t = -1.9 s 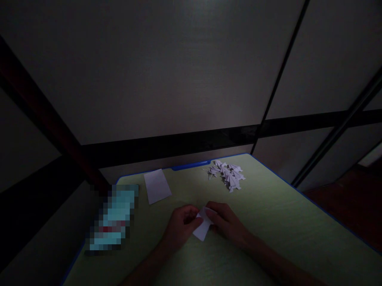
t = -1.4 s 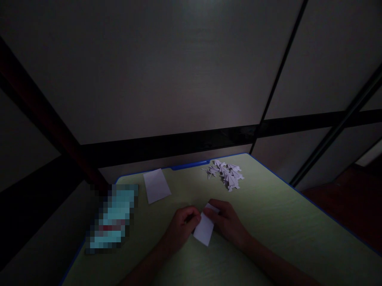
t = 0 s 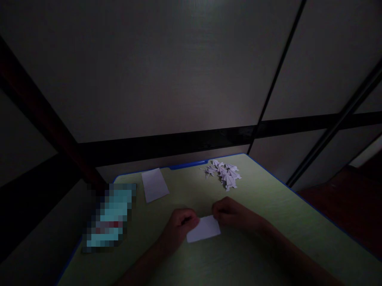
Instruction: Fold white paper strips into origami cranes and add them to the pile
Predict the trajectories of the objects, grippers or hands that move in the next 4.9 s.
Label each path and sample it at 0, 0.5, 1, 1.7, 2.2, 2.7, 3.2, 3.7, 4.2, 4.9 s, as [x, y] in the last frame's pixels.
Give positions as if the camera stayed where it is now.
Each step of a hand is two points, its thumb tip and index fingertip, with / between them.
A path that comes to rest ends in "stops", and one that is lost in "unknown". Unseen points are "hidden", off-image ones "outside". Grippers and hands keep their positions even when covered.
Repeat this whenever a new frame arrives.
white paper strip: [204, 229] [198, 208] [199, 204] [195, 204] [197, 204] [199, 202] [196, 204] [198, 211] [202, 217] [205, 217]
left hand: [199, 218]/[191, 229] [194, 207]/[193, 205] [198, 212]/[195, 203] [191, 203]/[193, 202] [186, 200]/[188, 199] [185, 199]/[186, 199] [180, 196]/[181, 200] [183, 200]/[183, 204] [190, 207]/[191, 200] [197, 216]/[200, 203]
right hand: [217, 217]/[223, 223] [200, 211]/[197, 217] [199, 211]/[197, 215] [201, 211]/[203, 194] [205, 209]/[212, 197] [211, 201]/[213, 193] [209, 201]/[217, 202] [212, 212]/[216, 208] [206, 210]/[205, 213] [207, 199]/[207, 207]

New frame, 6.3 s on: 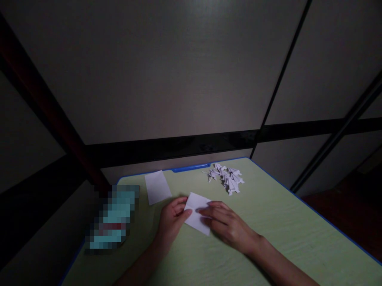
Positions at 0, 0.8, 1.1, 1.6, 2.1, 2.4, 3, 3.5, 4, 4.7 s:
white paper strip: [198, 214] [199, 213] [201, 210] [203, 211] [203, 209] [203, 209] [204, 205] [205, 205] [203, 210] [209, 211]
left hand: [194, 210]/[189, 200] [195, 214]/[194, 205] [198, 215]/[197, 208] [199, 211]/[200, 210] [200, 214]/[199, 209] [201, 214]/[201, 209] [200, 214]/[203, 212] [201, 214]/[203, 211] [202, 213]/[203, 219] [204, 217]/[205, 224]
right hand: [208, 224]/[201, 223] [206, 224]/[205, 224] [207, 211]/[208, 217] [208, 205]/[209, 212] [208, 204]/[208, 211] [209, 203]/[209, 211] [211, 200]/[210, 207] [212, 199]/[210, 206] [208, 204]/[207, 211] [199, 220]/[194, 217]

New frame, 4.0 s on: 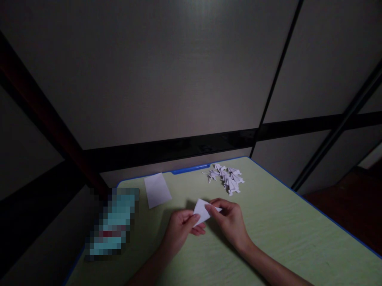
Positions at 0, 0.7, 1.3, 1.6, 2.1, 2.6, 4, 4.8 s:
white paper strip: [203, 212] [208, 213] [203, 212] [203, 210] [201, 216] hidden [206, 224] [212, 226]
left hand: [202, 215]/[203, 221] [204, 219]/[205, 226] [204, 216]/[206, 224] [201, 215]/[203, 222] [200, 216]/[196, 207] [200, 227]/[204, 233] [193, 216]/[190, 229] [207, 234]/[211, 223]
right hand: [207, 206]/[207, 213] [198, 223]/[194, 219] [206, 205]/[203, 221] [220, 189]/[214, 204] [210, 222]/[202, 220] [208, 226]/[209, 231] [231, 207]/[232, 216] [209, 210]/[214, 218]

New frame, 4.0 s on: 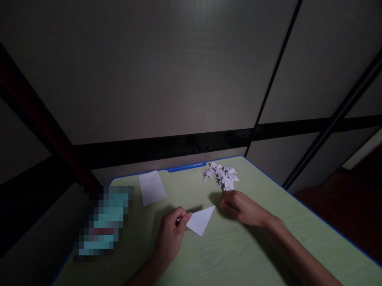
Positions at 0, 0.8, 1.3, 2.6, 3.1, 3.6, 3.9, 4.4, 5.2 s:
white paper strip: [201, 221] [207, 223] [202, 219] [201, 230] [200, 223] [198, 215] [198, 213] [199, 208] [198, 234]
left hand: [189, 213]/[185, 226] [202, 231]/[206, 220] [198, 218]/[196, 222] [199, 224]/[198, 227] [199, 219]/[200, 230] [197, 214]/[201, 222] [198, 218]/[201, 223] [196, 213]/[197, 225] [198, 222]/[196, 236]
right hand: [225, 204]/[226, 213] [205, 207]/[209, 215] [199, 217]/[201, 221] [202, 220]/[198, 219] [201, 209]/[206, 218] [203, 206]/[205, 218] [203, 204]/[206, 215] [207, 201]/[207, 210] [199, 220]/[200, 230]

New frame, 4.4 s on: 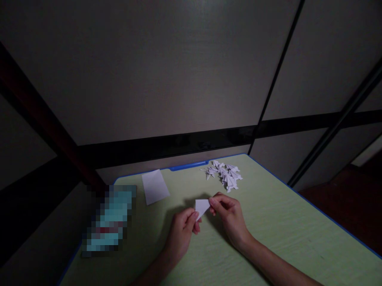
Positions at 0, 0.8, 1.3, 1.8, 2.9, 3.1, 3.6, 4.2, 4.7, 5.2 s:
white paper strip: [202, 207] [202, 233] [204, 229] [210, 214] [203, 210] [206, 214] [203, 221] [201, 220] [203, 214] [203, 212]
left hand: [199, 211]/[200, 224] [202, 221]/[200, 235] [202, 221]/[197, 234] [200, 217]/[201, 227] [192, 213]/[194, 207] [199, 221]/[200, 208] [203, 227]/[200, 211] [200, 217]/[199, 209] [199, 217]/[203, 208] [196, 209]/[198, 211]
right hand: [210, 200]/[211, 209] [202, 219]/[204, 229] [204, 213]/[208, 225] [213, 201]/[217, 213] [207, 207]/[215, 216] [205, 210]/[217, 217] [208, 209]/[219, 217] [200, 240]/[203, 224] [213, 202]/[212, 211] [210, 198]/[212, 206]

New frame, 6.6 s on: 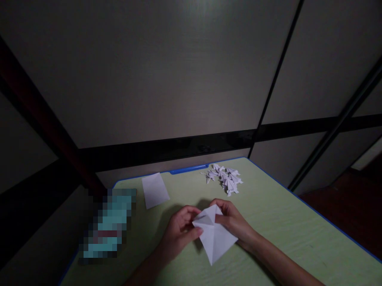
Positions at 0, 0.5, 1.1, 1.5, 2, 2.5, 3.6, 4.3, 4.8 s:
white paper strip: [213, 234] [204, 233] [204, 227] [198, 228] [199, 218] [200, 220] stops
left hand: [203, 227]/[201, 216] [200, 219]/[198, 210] [200, 217]/[202, 218] [192, 210]/[191, 211] [196, 210]/[198, 207] [197, 212]/[200, 210] [195, 212]/[196, 208] [195, 214]/[197, 207] [193, 212]/[196, 211]
right hand: [208, 220]/[210, 215] [208, 226]/[210, 215] [208, 218]/[219, 216] [200, 222]/[211, 219] [206, 208]/[211, 213] [207, 205]/[213, 213] [204, 209]/[205, 215] stops

